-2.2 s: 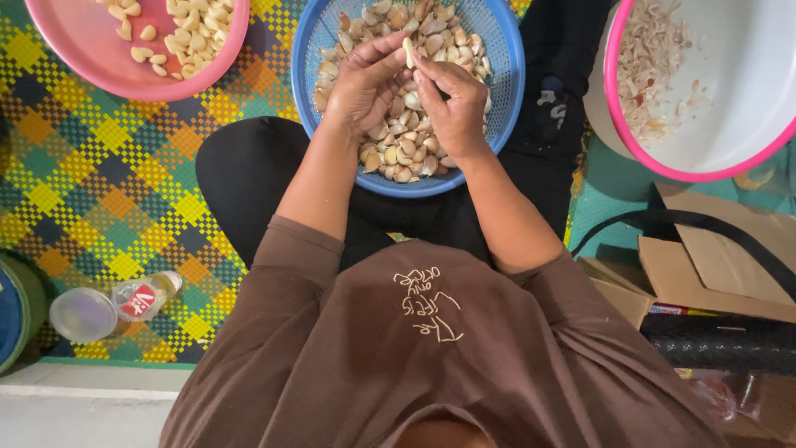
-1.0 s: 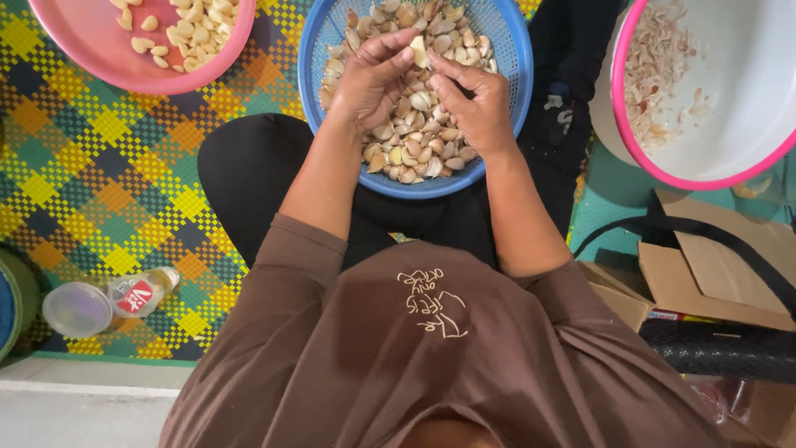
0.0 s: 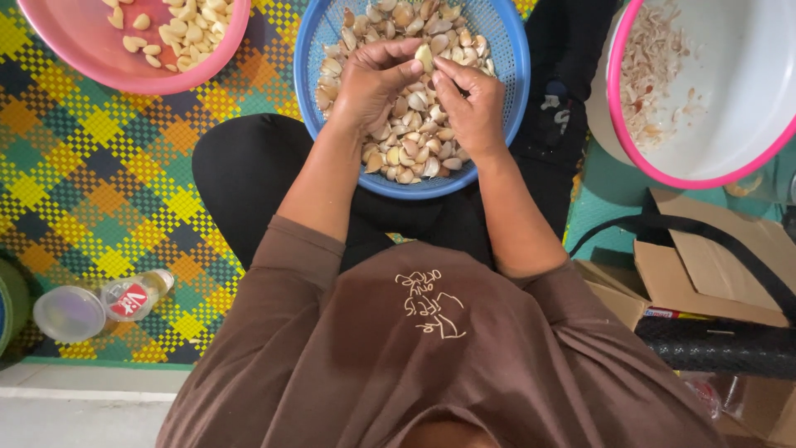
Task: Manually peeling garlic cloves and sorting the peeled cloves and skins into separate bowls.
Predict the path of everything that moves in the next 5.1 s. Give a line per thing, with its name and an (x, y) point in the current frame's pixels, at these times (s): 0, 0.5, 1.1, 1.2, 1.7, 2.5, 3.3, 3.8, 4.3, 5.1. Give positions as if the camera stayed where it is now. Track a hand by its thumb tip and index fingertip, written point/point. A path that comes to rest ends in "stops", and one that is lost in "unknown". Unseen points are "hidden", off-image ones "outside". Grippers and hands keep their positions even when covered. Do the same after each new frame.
left hand: (416, 67)/(417, 44) (416, 69)/(415, 48) (416, 68)/(420, 49) (416, 68)/(420, 49) (418, 69)/(421, 49) (420, 72)/(422, 52) (418, 69)/(422, 51) (422, 72)/(425, 56) stops
right hand: (436, 80)/(436, 59) (437, 80)/(437, 60) (448, 74)/(443, 56) (451, 71)/(447, 54) (432, 85)/(436, 59) (437, 80)/(437, 61) (445, 74)/(441, 56) (435, 79)/(437, 57) stops

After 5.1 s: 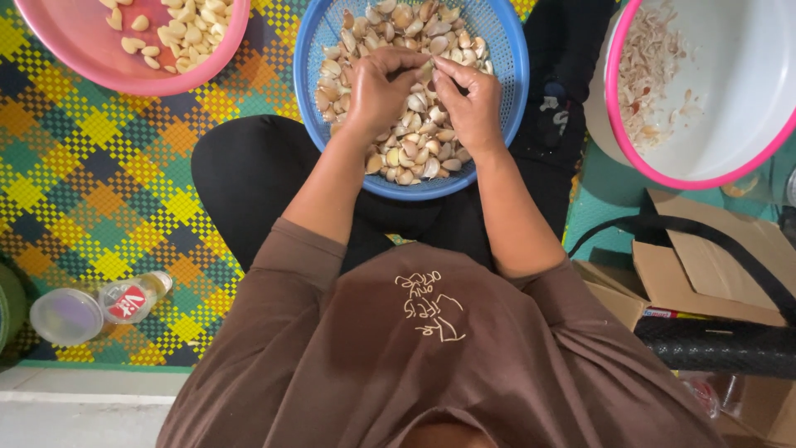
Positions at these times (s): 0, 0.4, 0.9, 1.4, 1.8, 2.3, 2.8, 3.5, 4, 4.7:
pale garlic clove: (427, 70) (424, 63) (427, 56) (428, 55) (417, 46) (412, 44) (413, 49) (408, 47) (407, 39) (410, 40)
small teal-handled knife: (460, 88) (456, 84) (454, 100) (462, 96) (639, 74) (694, 87) (698, 91) (686, 94) (689, 91) (696, 88)
left hand: (420, 73)/(425, 60) (414, 74)/(424, 61) (417, 65)/(422, 47) (412, 64)/(413, 44) (410, 63)/(417, 32) (406, 59)/(406, 34) (411, 67)/(406, 28) (399, 52)/(397, 27) (401, 50)/(397, 17) (401, 50)/(403, 21)
right hand: (435, 76)/(435, 57) (431, 73)/(430, 57) (449, 68)/(442, 55) (466, 61)/(454, 46) (674, 38)/(668, 23) (687, 82)/(690, 76) (697, 78)/(695, 80) (679, 72)/(687, 86) (687, 84)/(693, 83) (696, 88)/(698, 76)

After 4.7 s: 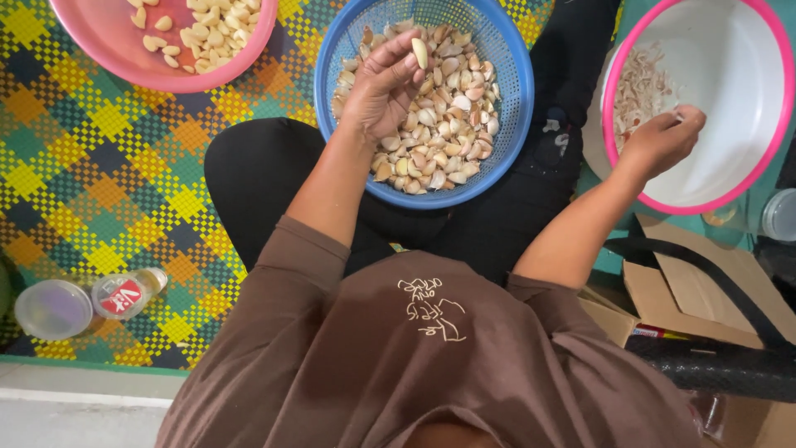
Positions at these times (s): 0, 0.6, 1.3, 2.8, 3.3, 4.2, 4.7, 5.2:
pale garlic clove: (420, 52) (424, 57) (438, 63) (440, 70) (443, 71) (443, 70) (445, 77) (444, 68)
small teal-handled knife: (677, 118) (591, 116) (463, 112) hidden (455, 124) (455, 127) (457, 128) (457, 121)
left hand: (412, 61)/(415, 35) (416, 62)/(409, 56) (425, 67)/(432, 55) (433, 79)/(425, 70) (437, 84)/(429, 77) (429, 81)/(433, 76) (437, 86)/(439, 85) (437, 77)/(431, 75)
right hand: (676, 118)/(679, 107) (480, 79)/(484, 51) (439, 90)/(445, 60) (444, 90)/(446, 68) (454, 92)/(452, 71) (460, 87)/(447, 78) (461, 86)/(450, 84) (456, 85)/(452, 68)

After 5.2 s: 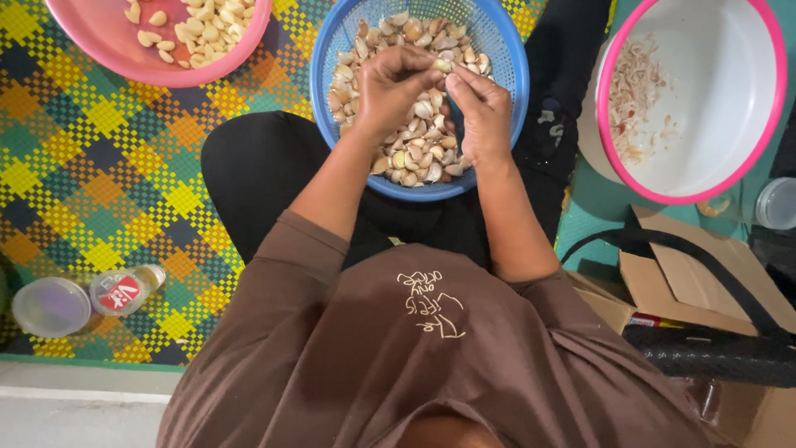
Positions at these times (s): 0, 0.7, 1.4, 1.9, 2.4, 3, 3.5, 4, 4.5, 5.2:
pale garlic clove: (442, 66) (439, 68) (432, 68) (412, 52) (391, 47) outside hidden hidden hidden hidden
small teal-handled knife: (455, 118) (457, 117) (537, 88) (667, 132) (679, 133) (689, 141) (653, 132) (538, 88) (427, 46) (407, 56)
left hand: (435, 75)/(430, 73) (434, 76)/(429, 67) (422, 71)/(426, 54) (395, 52)/(397, 32) (375, 43)/(369, 24) outside unknown
right hand: (453, 83)/(450, 66) (456, 79)/(451, 62) (551, 60)/(552, 40) (661, 121)/(661, 129) (670, 134)/(688, 121) (685, 119)/(703, 127) (644, 124)/(654, 117) unknown

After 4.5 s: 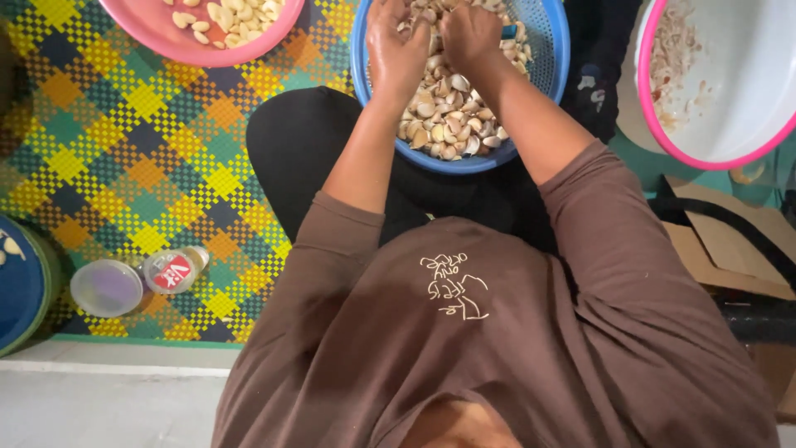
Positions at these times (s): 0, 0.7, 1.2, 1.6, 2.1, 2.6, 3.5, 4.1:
small teal-handled knife: (506, 31) (511, 48) (503, 74) (506, 79) (498, 83) (500, 85) (500, 78) (512, 77)
small yellowish garlic clove: hidden (482, 32) (474, 44) (457, 38) (464, 42) (464, 47) (465, 45) (469, 54)
left hand: (422, 20)/outside (471, 37)/(474, 24) (460, 49)/(465, 40) (441, 39)/(446, 26) (446, 42)/(451, 30) (447, 45)/(446, 42) (450, 48)/(445, 47) (453, 53)/(450, 49)
right hand: (451, 23)/(453, 37) (482, 41)/(493, 33) (477, 67)/(486, 43) (485, 65)/(482, 33) (471, 67)/(473, 39) (469, 72)/(472, 39) (470, 65)/(470, 38) (480, 74)/(476, 54)

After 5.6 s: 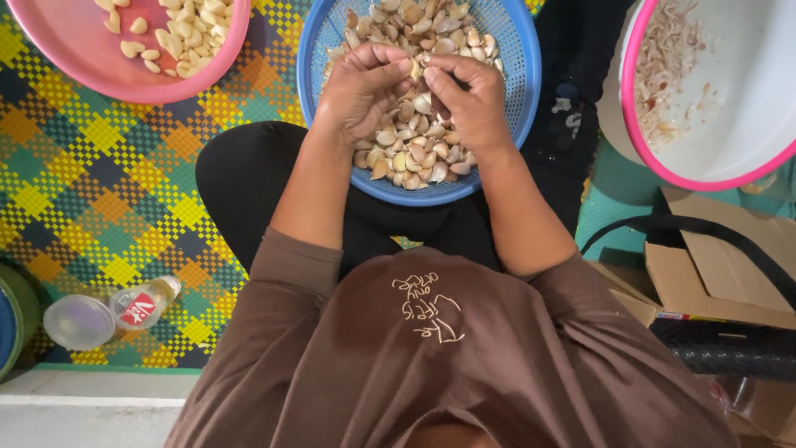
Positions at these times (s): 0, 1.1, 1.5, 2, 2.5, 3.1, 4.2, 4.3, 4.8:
right hand: (430, 77)/(425, 63) (422, 82)/(420, 54) (421, 78)/(421, 58) (420, 78)/(416, 55) (430, 75)/(424, 60) (425, 78)/(426, 47) (427, 78)/(425, 52) (427, 79)/(425, 52) (429, 79)/(426, 60)

